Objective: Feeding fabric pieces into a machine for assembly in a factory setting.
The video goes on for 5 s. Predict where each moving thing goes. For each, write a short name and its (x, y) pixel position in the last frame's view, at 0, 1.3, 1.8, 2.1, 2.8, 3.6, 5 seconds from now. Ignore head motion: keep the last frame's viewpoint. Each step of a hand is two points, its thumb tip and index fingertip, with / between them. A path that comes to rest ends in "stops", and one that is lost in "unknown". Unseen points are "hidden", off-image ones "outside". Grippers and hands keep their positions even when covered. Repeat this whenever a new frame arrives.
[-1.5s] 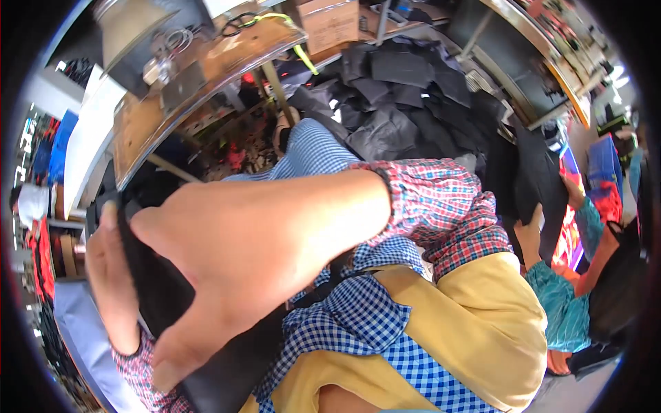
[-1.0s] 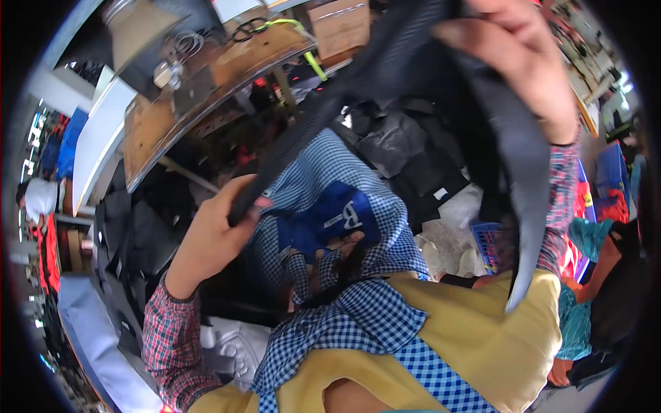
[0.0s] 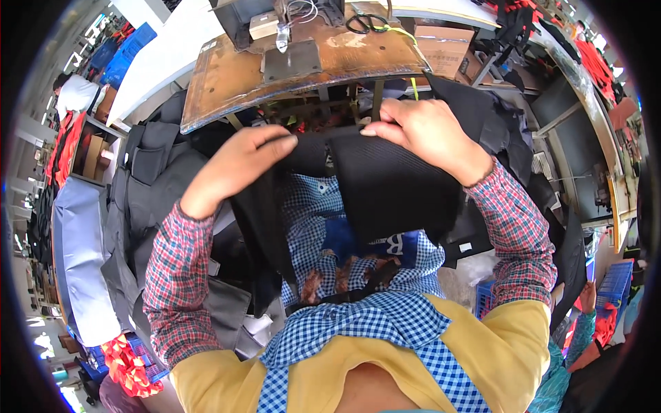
black mesh fabric panel: (396, 186) (353, 85) (355, 86) (349, 83) (352, 85) (397, 146) hidden
black mesh fabric panel: (263, 206) (263, 136) (264, 136) (259, 137) (260, 129) (282, 238) (270, 273)
left hand: (293, 145)/(291, 141) (263, 55)/(266, 62) (265, 53)/(266, 59) (261, 52)/(263, 55) (244, 54)/(249, 55) (343, 172)/(343, 151) (275, 188)/(281, 197)
right hand: (373, 132)/(397, 124) (320, 35)/(347, 42) (320, 32)/(344, 40) (320, 31)/(337, 37) (329, 32)/(344, 37) (375, 63)/(390, 67) (423, 165)/(414, 160)

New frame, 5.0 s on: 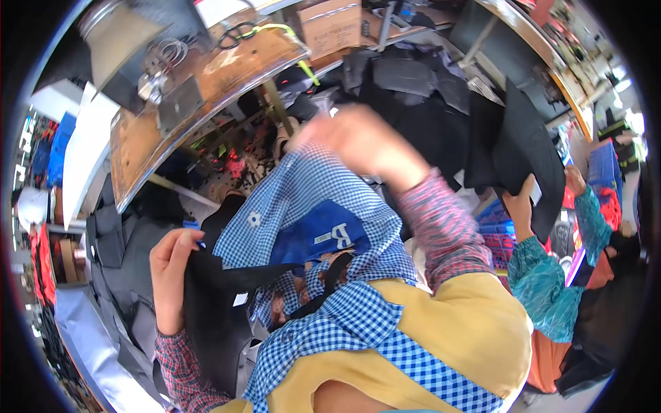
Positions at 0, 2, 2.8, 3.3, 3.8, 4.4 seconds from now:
black mesh fabric panel: (217, 310) (238, 315) (247, 306) (231, 306) (227, 343) (320, 267)
left hand: (186, 234)/(199, 238) (260, 313)/(253, 302) (291, 329)/(287, 317) (300, 337)/(296, 323) (229, 380)/(228, 377) (241, 295)/(228, 294)
right hand: (308, 148)/(304, 146) (244, 301)/(251, 283) (259, 282)/(267, 274) (250, 269)/(264, 263) (238, 299)/(219, 290) (351, 93)/(341, 74)

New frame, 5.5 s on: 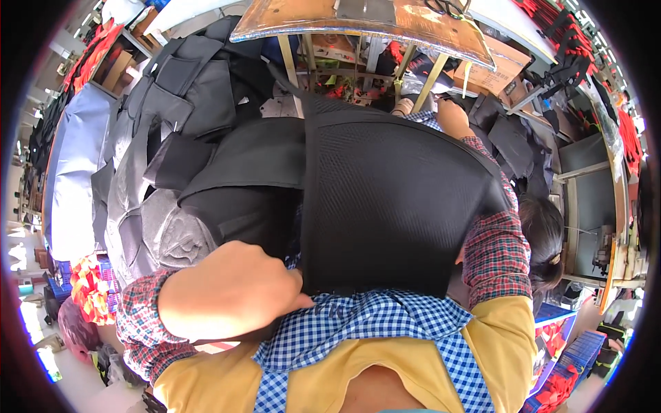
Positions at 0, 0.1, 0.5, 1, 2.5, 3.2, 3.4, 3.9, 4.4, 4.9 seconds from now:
black mesh fabric panel: (393, 201) (377, 200) (340, 206) (378, 193) (450, 125) (442, 132) (474, 140) (485, 163) (443, 114) (436, 75)
black mesh fabric panel: hidden hidden hidden hidden (343, 187) (256, 238) (350, 210) (381, 186) (296, 96) (305, 71)
left hand: (308, 308)/(266, 292) (291, 321)/(248, 309) (252, 317)/(210, 309) (315, 288)/(275, 269) (246, 126)/(256, 91) (213, 158)/(191, 187) (308, 126)/(297, 132) (382, 144)/(375, 128) (312, 27)/(310, 25) (306, 7)/(312, 6)
right hand: (438, 112)/(440, 108) (410, 109)/(409, 105) (322, 133)/(323, 127) (347, 114)/(316, 83) (424, 89)/(451, 102) (411, 222)/(442, 218) (447, 196)/(475, 200) (455, 98)/(477, 109) (405, 21)/(426, 39) (389, 0)/(402, 12)

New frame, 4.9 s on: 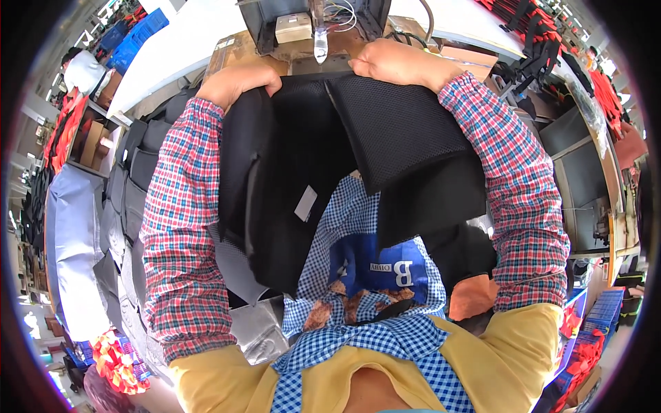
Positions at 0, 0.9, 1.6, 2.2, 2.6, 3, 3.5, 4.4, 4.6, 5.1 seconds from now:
black mesh fabric panel: (413, 145) (406, 122) (401, 117) (488, 118) hidden hidden hidden hidden hidden hidden
black mesh fabric panel: (279, 170) (273, 165) (277, 159) (253, 171) (240, 198) (218, 228) (257, 263) (375, 254) (422, 226) (408, 269)
left hand: (263, 93)/(270, 91) (266, 80)/(267, 78) (269, 75)/(264, 74) (226, 97)/(228, 94) (202, 125)/(208, 121) (169, 162)/(181, 133) (216, 189)/(244, 169) (339, 176)/(338, 182) (329, 200)/(322, 205) (386, 241)/(367, 247)
right hand: (352, 65)/(368, 72) (345, 49)/(363, 55) (346, 46)/(362, 52) (489, 52)/(494, 58) (386, 170)/(381, 153) (331, 195)/(326, 191) (283, 167)/(274, 146) (405, 168)/(397, 163) (475, 134)/(469, 126) (403, 248)/(411, 221)

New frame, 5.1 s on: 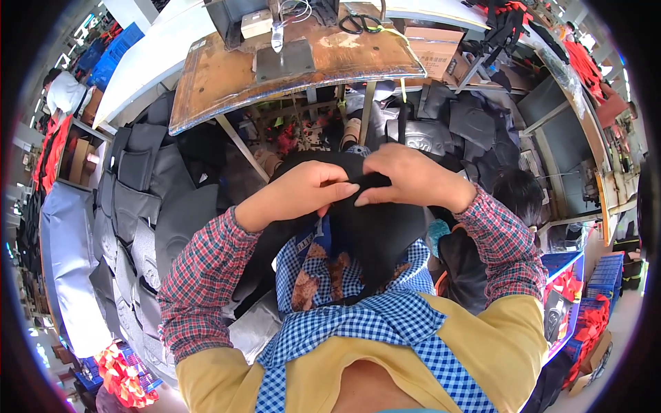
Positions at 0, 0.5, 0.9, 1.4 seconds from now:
black mesh fabric panel: (377, 222) (406, 190) (370, 156) (369, 128)
black mesh fabric panel: hidden (268, 189) (242, 156) (246, 152)
left hand: (350, 196)/(335, 206) (283, 183)/(284, 177) (240, 101)/(215, 116) (241, 91)/(219, 105)
right hand: (368, 201)/(373, 175) (362, 148)/(385, 136) (332, 96)/(350, 100) (322, 85)/(340, 91)

